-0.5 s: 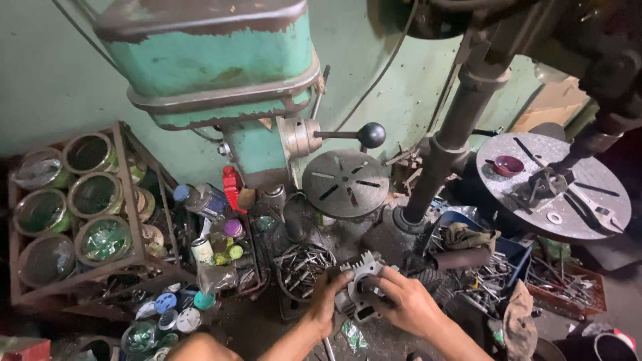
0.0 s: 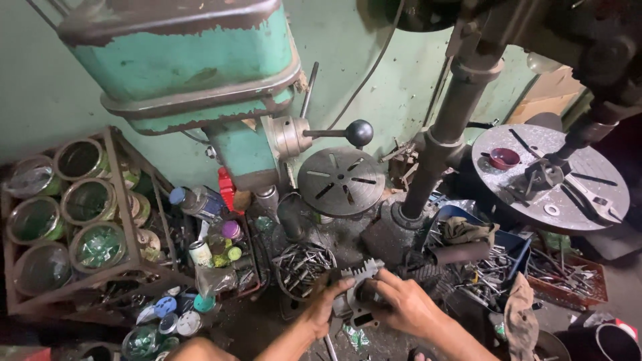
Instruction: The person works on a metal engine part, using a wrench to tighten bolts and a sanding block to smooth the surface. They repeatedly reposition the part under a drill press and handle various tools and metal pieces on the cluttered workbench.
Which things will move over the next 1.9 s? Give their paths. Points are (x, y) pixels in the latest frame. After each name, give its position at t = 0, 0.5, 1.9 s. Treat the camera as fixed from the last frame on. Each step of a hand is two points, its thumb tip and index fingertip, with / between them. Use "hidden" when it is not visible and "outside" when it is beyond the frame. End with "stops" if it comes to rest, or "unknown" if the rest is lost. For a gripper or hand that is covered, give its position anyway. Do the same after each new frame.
left hand: (348, 278)/(353, 274) (334, 267)/(348, 270) (290, 212)/(276, 199)
right hand: (374, 311)/(370, 286) (365, 304)/(360, 283) (380, 307)/(384, 295)

